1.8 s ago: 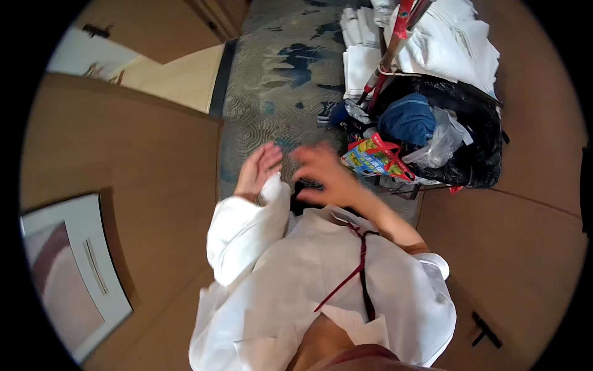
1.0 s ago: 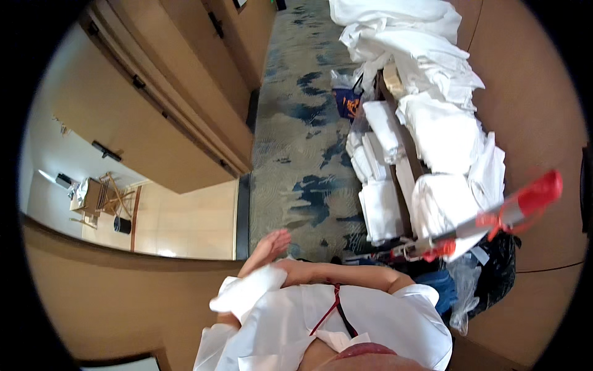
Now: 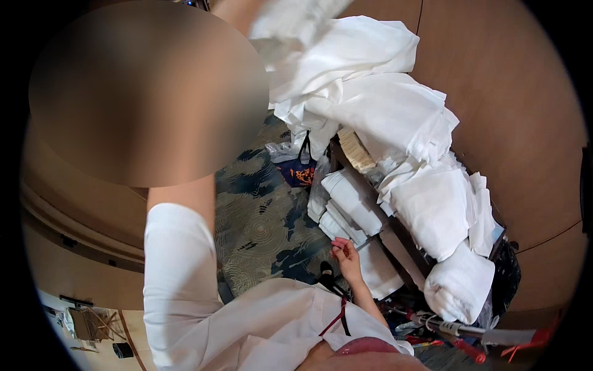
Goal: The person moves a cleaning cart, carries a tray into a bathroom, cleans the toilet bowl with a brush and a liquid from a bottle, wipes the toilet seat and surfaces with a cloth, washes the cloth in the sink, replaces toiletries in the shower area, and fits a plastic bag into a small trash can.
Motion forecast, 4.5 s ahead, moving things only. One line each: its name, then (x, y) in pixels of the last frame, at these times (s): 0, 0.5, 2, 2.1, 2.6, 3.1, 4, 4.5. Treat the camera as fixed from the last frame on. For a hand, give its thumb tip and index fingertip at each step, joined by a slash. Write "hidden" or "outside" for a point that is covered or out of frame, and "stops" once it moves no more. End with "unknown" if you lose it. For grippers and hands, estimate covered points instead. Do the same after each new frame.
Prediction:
large white towel: (292, 26) (320, 55) hidden hidden (336, 61) stops
mop with red-tipped gray handle: (454, 329) hidden (444, 303) (430, 308) (422, 310) (418, 307) (373, 366) (270, 356)
left hand: outside (343, 88)/(341, 66) (415, 334)/(425, 322) (415, 329)/(425, 320) (411, 318)/(413, 307) (436, 322)/(428, 320) (373, 368)/(381, 348) outside/(273, 357)
right hand: (336, 248)/(336, 240) (336, 234)/(334, 231) (408, 309)/(415, 303) (402, 304)/(408, 299) (393, 305)/(399, 300) (393, 323)/(397, 317) outside (307, 347)/(308, 340)

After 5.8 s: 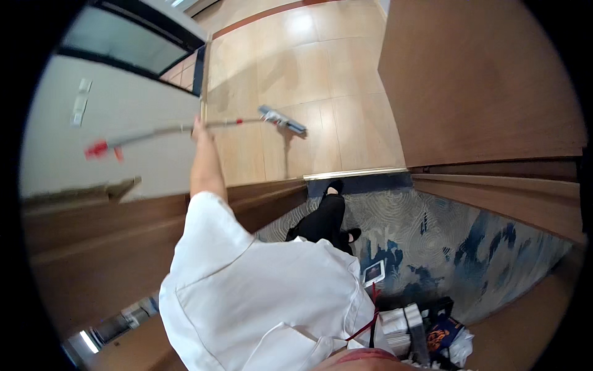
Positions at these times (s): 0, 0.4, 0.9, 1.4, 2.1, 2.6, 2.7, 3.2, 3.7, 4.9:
mop with red-tipped gray handle: (190, 128) (237, 141) hidden hidden (265, 149) stops
black cleaning tray: hidden hidden hidden hidden (441, 312) (420, 309) (425, 308) (467, 267) (475, 278) (393, 332)
white cleaning cloth: hidden hidden hidden hidden hidden (422, 323) (428, 322) (465, 280) (485, 273) (403, 333)
green plastic bottle: hidden hidden hidden hidden hidden hidden hidden hidden (463, 298) (373, 331)
white toilet brush: hidden hidden hidden hidden (439, 316) (439, 316) (440, 315) (476, 276) (499, 257) (417, 319)
left hand: (199, 114)/(208, 115) (227, 146)/(225, 143) (385, 223)/(388, 217) (396, 266)/(395, 261) (416, 295)/(415, 291) (428, 286)/(425, 284) (429, 285)/(426, 283) (426, 270)/(424, 268) (478, 255)/(490, 246) (359, 220)/(356, 216)
right hand: (365, 314)/(368, 314) (359, 295)/(360, 295) (318, 313)/(317, 311) (403, 321)/(405, 318) (456, 302)/(450, 305) (422, 322)/(419, 320) (426, 318)/(424, 316) (461, 277)/(457, 276) (476, 271)/(476, 270) (410, 324)/(404, 317)

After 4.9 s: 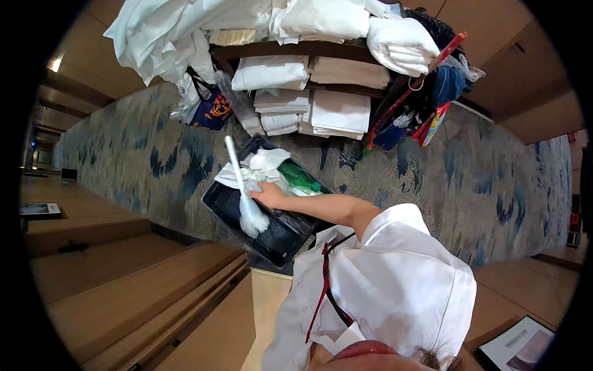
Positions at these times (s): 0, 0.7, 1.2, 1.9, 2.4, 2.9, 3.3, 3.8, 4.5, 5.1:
black cleaning tray: (269, 204) (365, 178) (392, 175) (289, 227) (266, 340) outside outside outside outside outside
blue towel: (448, 85) (448, 85) (458, 80) (250, 335) outside outside outside outside outside outside
white cleaning cloth: (259, 167) (367, 147) (394, 145) (263, 197) (245, 339) outside outside outside outside outside
green plastic bottle: (298, 176) (392, 167) (416, 167) (300, 200) (241, 321) (244, 370) outside outside outside outside
white toilet brush: (244, 193) (344, 144) (374, 167) (240, 212) (263, 349) outside outside outside outside outside
left hand: (299, 283)/(301, 284) (396, 137)/(394, 129) (453, 79)/(447, 73) (235, 367)/(224, 359) outside outside outside outside outside outside
right hand: (250, 193)/(260, 189) (346, 167)/(345, 167) (374, 160)/(374, 161) (273, 231)/(272, 227) (257, 338)/(259, 333) outside outside outside outside outside

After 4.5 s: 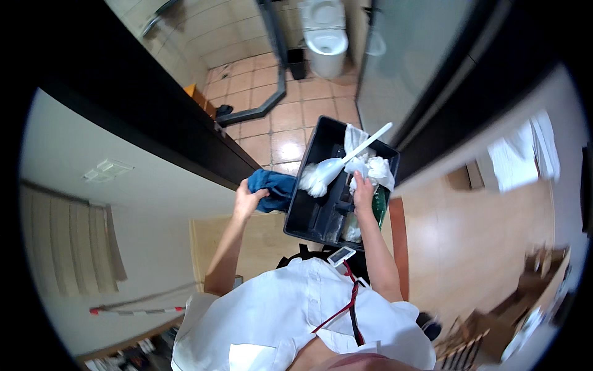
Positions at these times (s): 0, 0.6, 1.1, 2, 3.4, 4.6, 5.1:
black cleaning tray: (341, 187) (345, 179) (320, 112) (273, 101) stops
blue towel: (272, 189) (230, 150) (144, 141) (154, 154) stops
white cleaning cloth: (372, 165) (358, 139) (326, 68) (274, 80) (236, 92) (166, 108) (166, 108)
green plastic bottle: (379, 204) (386, 182) (354, 105) (286, 92) (277, 84) (278, 82) (250, 81)
white toilet brush: (341, 163) (338, 154) (317, 91) (267, 94) (258, 91) stops
left hand: (264, 184)/(258, 175) (211, 144)/(203, 146) (142, 87)/(142, 94) (255, 128)/(258, 132) (232, 99)/(232, 109) (253, 104)/(254, 103) (262, 108)/(260, 100)
right hand: (357, 168)/(353, 173) (355, 156)/(353, 155) (336, 92)/(333, 100) (273, 96)/(278, 103) (257, 116)/(255, 122) (288, 101)/(295, 105) (274, 90)/(274, 90)

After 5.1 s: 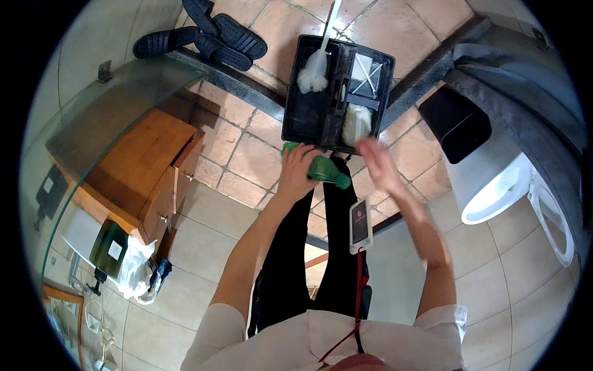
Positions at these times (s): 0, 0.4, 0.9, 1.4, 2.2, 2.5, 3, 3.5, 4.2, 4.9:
green plastic bottle: (317, 166) (261, 186) (309, 241) (463, 231) (497, 205) (498, 207) (506, 214) (511, 230) (503, 221) (472, 223)
white toilet brush: (322, 51) (335, 57) (386, 157) (473, 222) (496, 172) (482, 169) (487, 182) (487, 205) (460, 232) (512, 183)
left hand: (318, 176)/(322, 152) (272, 201)/(258, 181) (299, 229)/(294, 202) (453, 216)/(442, 191) (501, 188)/(491, 191) (502, 189)/(491, 194) (508, 197)/(497, 203) (510, 219)/(501, 206) (489, 217)/(493, 185) (453, 219)/(460, 188)
right hand: (362, 152)/(361, 142) (337, 54)/(337, 41) (380, 182)/(385, 176) (455, 232)/(462, 227) (484, 182)/(485, 174) (466, 187)/(470, 177) (473, 198)/(477, 185) (467, 224)/(477, 212) (435, 244)/(447, 239) (491, 194)/(499, 188)

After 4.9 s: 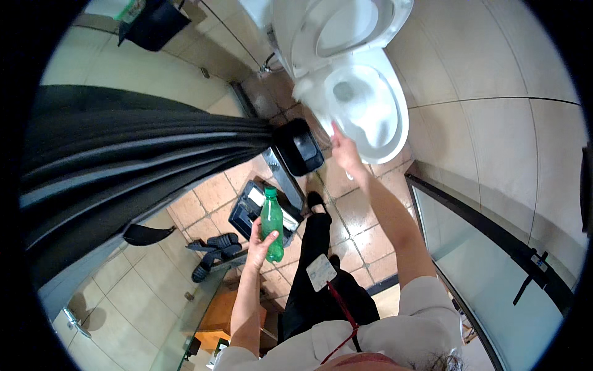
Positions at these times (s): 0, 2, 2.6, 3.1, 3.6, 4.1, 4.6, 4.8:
green plastic bottle: (271, 225) (318, 183) (315, 197) (328, 210) (314, 259) (286, 298) (286, 309) (273, 292)
white toilet brush: (322, 109) (344, 100) (383, 100) (393, 115) (390, 128) (412, 111) (281, 238) (270, 252)
left hand: (277, 232)/(267, 216) (328, 192)/(309, 184) (324, 204)/(305, 193) (339, 217)/(314, 206) (328, 261)/(306, 257) (302, 303)/(285, 302) (293, 307)/(282, 308) (281, 290)/(267, 290)
right hand: (336, 137)/(336, 120) (351, 109)/(349, 104) (383, 121)/(385, 109) (411, 132)/(403, 121) (400, 142)/(396, 134) (413, 135)/(413, 131) (309, 248)/(303, 239) (295, 264)/(286, 251)

